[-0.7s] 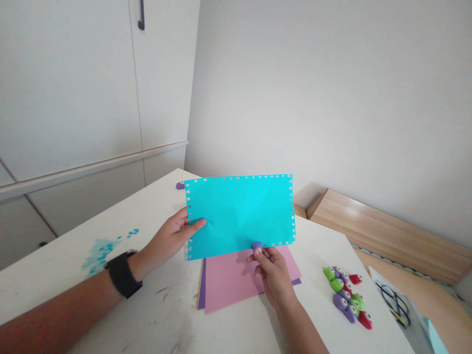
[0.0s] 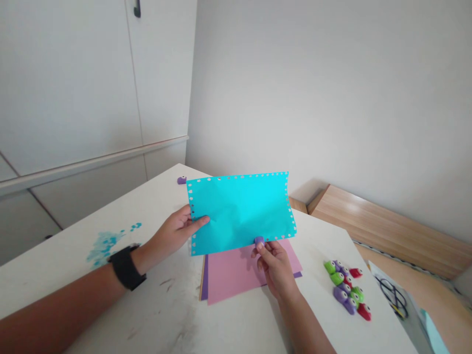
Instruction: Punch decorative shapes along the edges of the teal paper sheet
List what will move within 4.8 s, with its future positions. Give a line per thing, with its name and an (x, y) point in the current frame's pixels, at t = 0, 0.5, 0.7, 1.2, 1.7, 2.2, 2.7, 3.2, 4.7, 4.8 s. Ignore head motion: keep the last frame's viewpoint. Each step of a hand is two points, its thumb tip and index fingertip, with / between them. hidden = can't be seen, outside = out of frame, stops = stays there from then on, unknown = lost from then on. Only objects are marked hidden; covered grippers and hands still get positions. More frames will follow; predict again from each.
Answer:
teal paper sheet: (240, 211) (242, 212) (243, 212) (237, 200) (221, 180) (198, 146) (217, 146) (200, 148) (192, 149) (189, 145)
purple craft punch: (259, 242) (261, 242) (261, 244) (260, 242) (251, 239) (190, 230) hidden hidden (151, 238) (149, 240)
left hand: (210, 221)/(212, 207) (210, 222)/(213, 206) (210, 222)/(213, 207) (205, 212)/(206, 199) (188, 197)/(193, 186) (150, 179)/(167, 169) (150, 184)/(169, 171) (151, 182)/(163, 171) (154, 180)/(161, 168) (152, 179)/(159, 167)
right hand: (260, 244)/(257, 244) (262, 242)/(264, 251) (262, 242)/(265, 251) (262, 246)/(263, 234) (259, 233)/(249, 236) (194, 222)/(186, 228) unknown

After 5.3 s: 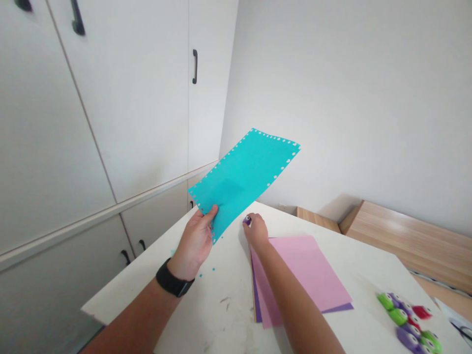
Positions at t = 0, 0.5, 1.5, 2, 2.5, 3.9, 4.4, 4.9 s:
teal paper sheet: (242, 177) (256, 199) (274, 220) (268, 213) (271, 215) (279, 217) (279, 226) (278, 226)
green craft punch: (386, 301) (386, 301) (359, 260) (307, 247) (309, 249) (307, 250) (307, 252) (305, 255)
left hand: (221, 206)/(222, 196) (237, 218)/(234, 207) (253, 231)/(250, 220) (249, 229)/(244, 218) (252, 232)/(249, 227) (262, 241)/(261, 232) (268, 255)/(268, 244) (264, 254)/(264, 244)
right hand: (245, 225)/(245, 220) (284, 222)/(285, 217) (355, 263)/(358, 260) (304, 248)/(310, 249) (307, 251)/(310, 251) (308, 255)/(306, 250) (310, 257)/(308, 254) (306, 260)/(303, 261)

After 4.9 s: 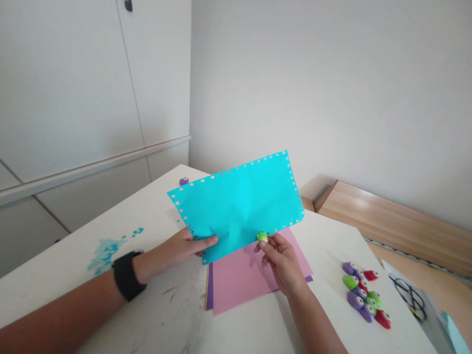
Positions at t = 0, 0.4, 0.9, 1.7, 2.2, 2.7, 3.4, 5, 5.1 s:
teal paper sheet: (239, 206) (239, 208) (239, 209) (239, 212) (234, 197) (212, 179) (184, 160) (240, 225) (240, 223)
green craft punch: (262, 237) (260, 238) (261, 239) (260, 239) (260, 238) (256, 242) (220, 205) hidden hidden
left hand: (216, 238)/(222, 227) (216, 239)/(222, 229) (216, 240)/(222, 227) (217, 242)/(224, 228) (215, 233)/(220, 219) (203, 219)/(209, 203) (182, 202)/(188, 189) (220, 248)/(219, 239) (219, 248)/(219, 240)
right hand: (263, 242)/(262, 243) (261, 244)/(261, 244) (262, 243)/(262, 245) (261, 242)/(263, 248) (265, 240)/(266, 232) (259, 238)/(253, 238) (214, 210)/(221, 203) (364, 307)/(348, 289) (359, 302)/(349, 291)

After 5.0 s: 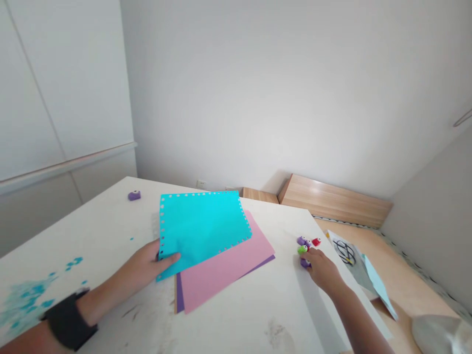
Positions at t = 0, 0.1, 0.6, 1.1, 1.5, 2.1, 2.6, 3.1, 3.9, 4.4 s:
teal paper sheet: (204, 228) (203, 226) (194, 209) (197, 208) stops
purple craft punch: (305, 263) (304, 262) (238, 239) (220, 235) stops
left hand: (184, 254)/(183, 247) (183, 254)/(183, 248) (178, 240)/(183, 230) (178, 240)/(183, 233) (179, 241)/(181, 240) (180, 242)/(182, 242) (180, 241)/(185, 234) (180, 243)/(183, 238) (182, 247)/(183, 249) (182, 248)/(180, 254)
right hand: (311, 267)/(301, 258) (308, 265)/(302, 259) (240, 239)/(242, 239) (221, 235)/(225, 234) stops

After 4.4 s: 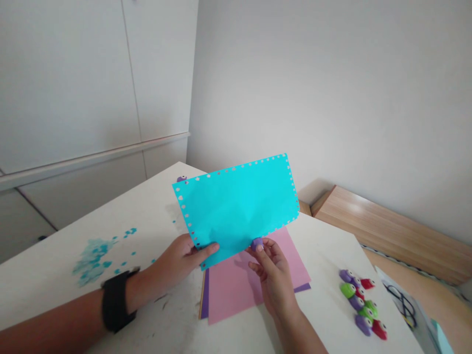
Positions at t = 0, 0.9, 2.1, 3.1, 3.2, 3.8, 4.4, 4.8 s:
teal paper sheet: (238, 206) (240, 208) (243, 208) (200, 173) (195, 170) (183, 164) (213, 192) (244, 239)
purple craft punch: (257, 244) (257, 245) (258, 243) (269, 240) (264, 240) (233, 207) hidden hidden
left hand: (218, 247)/(215, 251) (218, 245)/(216, 247) (219, 247)/(219, 245) (199, 216)/(202, 210) (196, 214)/(198, 205) (188, 209)/(192, 202) (208, 229)/(212, 220) (216, 253)/(218, 241)
right hand: (261, 245)/(261, 241) (259, 249)/(258, 247) (260, 245)/(256, 248) (274, 237)/(266, 238) (270, 235)/(264, 237) (227, 208)/(230, 206) (341, 248)/(337, 247) (370, 315)/(374, 316)

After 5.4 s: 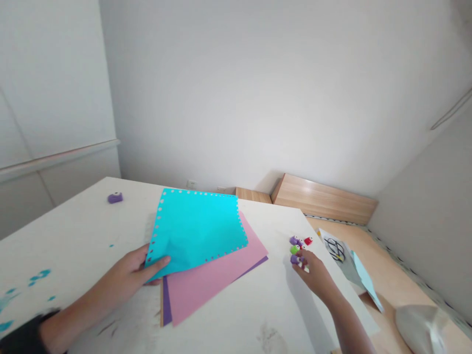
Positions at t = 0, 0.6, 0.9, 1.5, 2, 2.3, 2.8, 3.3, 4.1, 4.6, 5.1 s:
teal paper sheet: (198, 229) (180, 201) (186, 205) (190, 207) (188, 205) (190, 206) (191, 207) (187, 209) (170, 195) (120, 176) (125, 180)
purple craft punch: (296, 261) (206, 240) (203, 243) (199, 243) (199, 242) (197, 243) (199, 244) (199, 241) (196, 247) (164, 252) hidden
left hand: (172, 261)/(174, 247) (157, 244)/(159, 236) (157, 247)/(163, 235) (162, 249)/(170, 242) (162, 250)/(169, 241) (162, 250)/(167, 247) (163, 250)/(171, 242) (165, 252)/(173, 241) (153, 241)/(159, 235) (117, 227)/(123, 216) (125, 230)/(131, 219)
right hand: (295, 264)/(293, 257) (201, 245)/(212, 242) (198, 246)/(210, 242) (198, 249)/(208, 240) (202, 248)/(206, 239) (201, 248)/(202, 244) (202, 248)/(201, 248) (202, 244)/(201, 248) (203, 247)/(201, 240) (159, 262)/(165, 248) (149, 232)/(153, 220)

